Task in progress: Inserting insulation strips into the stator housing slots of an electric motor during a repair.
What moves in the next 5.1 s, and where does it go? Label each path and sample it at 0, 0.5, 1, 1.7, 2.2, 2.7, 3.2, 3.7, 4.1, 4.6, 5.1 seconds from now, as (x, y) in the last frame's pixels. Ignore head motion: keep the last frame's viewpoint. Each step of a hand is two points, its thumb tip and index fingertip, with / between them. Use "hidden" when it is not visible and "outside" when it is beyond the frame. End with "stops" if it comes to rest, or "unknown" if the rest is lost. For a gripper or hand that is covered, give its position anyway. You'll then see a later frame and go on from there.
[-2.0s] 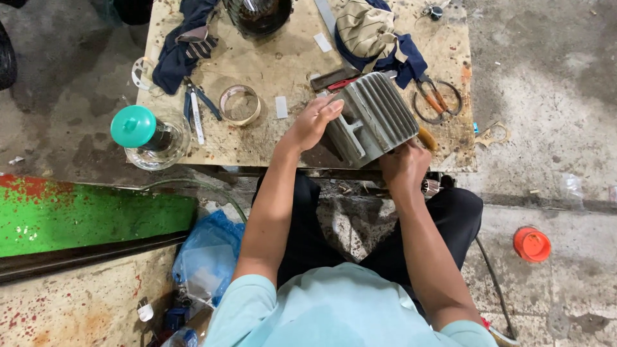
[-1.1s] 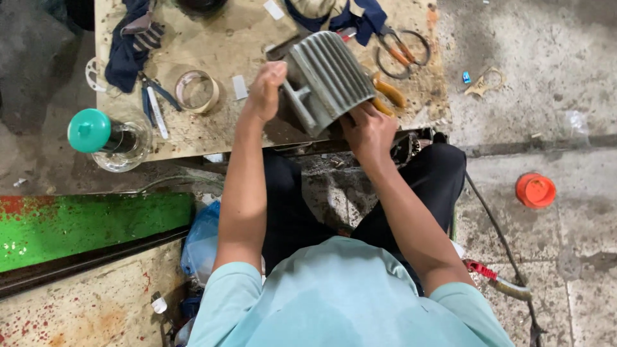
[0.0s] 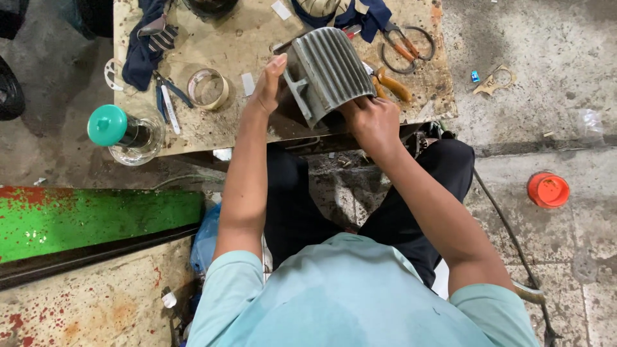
yellow-handled long-nose pliers: (381, 81) (381, 81) (388, 88) (444, 92) (335, 198) (335, 142) (383, 138) (370, 164) (380, 166) (397, 163) (393, 173)
white insulation strip: (248, 84) (257, 89) (267, 93) (294, 146) (335, 153) (328, 149) (318, 142) (343, 152) (351, 154) (356, 154) (359, 156)
left hand: (278, 59)/(289, 52) (259, 56)/(272, 50) (267, 101)/(266, 87) (293, 147)/(291, 138) (327, 146)/(334, 159) (309, 129)/(327, 126) (307, 132)/(329, 140) (351, 148)/(350, 138) (358, 159)/(357, 143) (338, 154)/(346, 132) (354, 160)/(355, 152)
right hand: (351, 102)/(341, 88) (353, 113)/(362, 120) (388, 105)/(398, 78) (459, 127)/(454, 94) (349, 163)/(346, 170) (342, 169)/(345, 146) (359, 147)/(365, 128) (349, 159)/(349, 163) (355, 157)/(359, 167) (375, 150)/(375, 152) (368, 160)/(372, 157)

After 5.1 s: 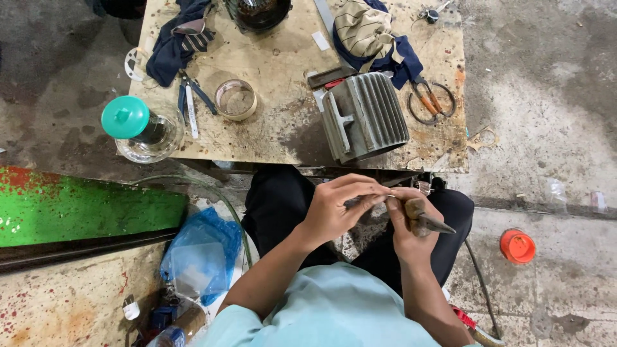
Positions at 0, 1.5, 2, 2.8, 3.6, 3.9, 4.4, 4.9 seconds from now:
yellow-handled long-nose pliers: (421, 219) (420, 212) (416, 212) (403, 209) (413, 197) (407, 194) (382, 190) (399, 185)
white insulation strip: (388, 196) (384, 194) (380, 193) (379, 196) (378, 184) (377, 185) (369, 166) (364, 166)
left hand: (381, 199)/(385, 191) (380, 197)/(385, 190) (380, 190)/(380, 188) (379, 189)/(377, 196) (379, 184)/(377, 176) (372, 178)/(375, 174) (366, 168)/(369, 156) (368, 165)/(354, 149)
right hand: (389, 199)/(392, 196) (395, 198)/(391, 200) (386, 196)/(387, 192) (376, 194)/(377, 195) (377, 184)/(382, 184) (375, 198)/(379, 188) (367, 201)/(360, 183) (364, 190)/(370, 181)

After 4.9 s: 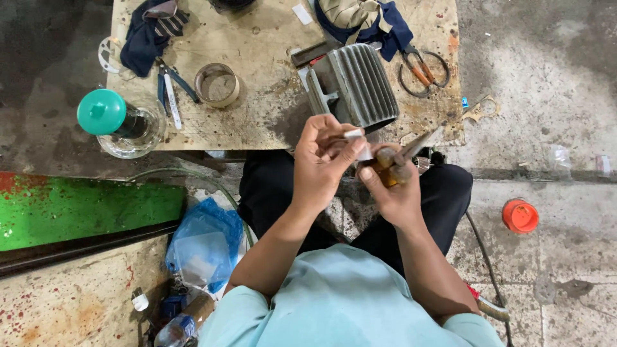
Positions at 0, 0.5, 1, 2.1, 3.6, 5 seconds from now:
yellow-handled long-nose pliers: (397, 161) (413, 152) (423, 161) (407, 183) (375, 163) (412, 112)
white insulation strip: (358, 143) (371, 145) (383, 166) (376, 161) (355, 143) (384, 164)
left hand: (363, 142)/(347, 126) (363, 148)/(365, 132) (374, 166)/(377, 155) (375, 163)/(374, 156) (357, 146)/(354, 133) (374, 168)/(381, 156)
right hand: (360, 168)/(366, 158) (379, 150)/(378, 145) (381, 165)/(383, 159) (384, 180)/(385, 158) (357, 171)/(357, 154) (389, 164)/(394, 161)

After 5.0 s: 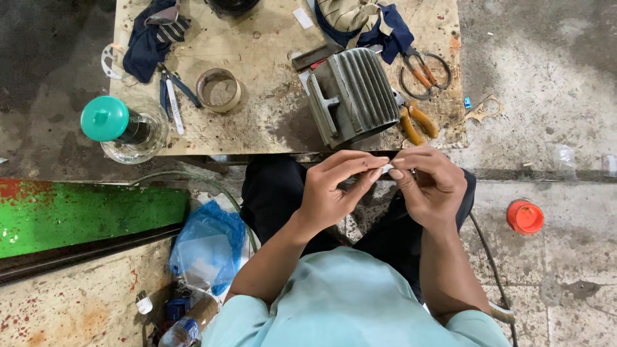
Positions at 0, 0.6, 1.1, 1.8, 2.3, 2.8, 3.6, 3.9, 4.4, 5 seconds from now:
white insulation strip: (387, 169) (381, 168) (373, 167) (375, 161) (375, 156) (375, 151) (369, 142) hidden hidden hidden
left hand: (377, 172)/(383, 161) (376, 175)/(380, 165) (371, 167)/(365, 162) (374, 163)/(373, 160) (377, 165)/(388, 161) (378, 163)/(373, 143) (336, 125)/(330, 106) (339, 99)/(308, 49) (340, 100)/(310, 47) (344, 107)/(312, 52)
right hand: (392, 168)/(397, 165) (382, 165)/(387, 159) (371, 174)/(377, 165) (381, 157)/(384, 154) (396, 152)/(383, 154) (378, 165)/(376, 154) (366, 151)/(373, 140) (358, 126)/(360, 116) (357, 122)/(360, 110) (365, 125)/(375, 105)

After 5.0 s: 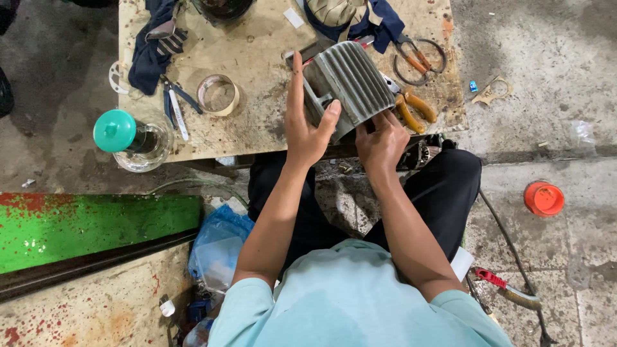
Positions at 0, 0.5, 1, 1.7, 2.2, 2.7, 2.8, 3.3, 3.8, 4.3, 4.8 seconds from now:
grey finned stator housing with mounting foot: (346, 89) (350, 89) (348, 88) (346, 90) (346, 90) (344, 89) (342, 89) (338, 89) (337, 89) (340, 89) (333, 94)
left hand: (337, 105)/(300, 55) (335, 92)/(306, 50) (314, 72)/(326, 60) (309, 60)/(315, 55) (310, 61)/(314, 59) (309, 60)/(308, 54) (311, 61)/(313, 55) (307, 61)/(311, 58) (307, 62)/(314, 60) (311, 63)/(322, 59) (287, 73)/(295, 62)
right hand: (363, 123)/(371, 102) (362, 122)/(367, 103) (354, 126)/(359, 113) (353, 127)/(355, 108) (357, 122)/(359, 113) (351, 121)/(350, 117) (350, 116)/(349, 116) (357, 114)/(358, 103) (358, 105)/(363, 107) (361, 110)/(359, 100) (364, 113)/(362, 103)

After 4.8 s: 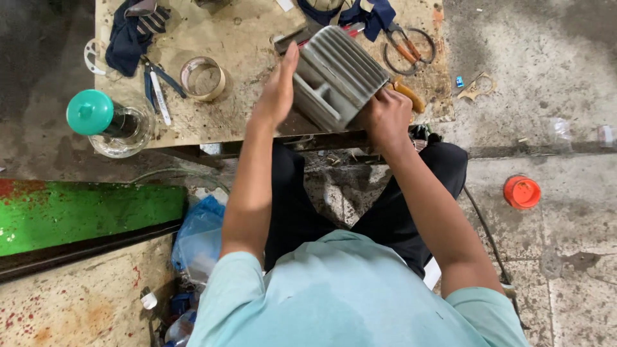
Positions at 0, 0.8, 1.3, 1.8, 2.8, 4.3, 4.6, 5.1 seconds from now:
grey finned stator housing with mounting foot: (336, 78) (346, 75) (350, 74) stops
left hand: (288, 54)/(295, 43) (327, 121)/(313, 92) (336, 107)/(308, 75) (337, 105)/(314, 75) (339, 110)/(324, 37) (341, 25)/(351, 18) stops
right hand: (365, 100)/(364, 89) (372, 102)/(381, 59) (368, 114)/(393, 58) (347, 105)/(388, 68) (348, 106)/(377, 78) (349, 106)/(388, 80) stops

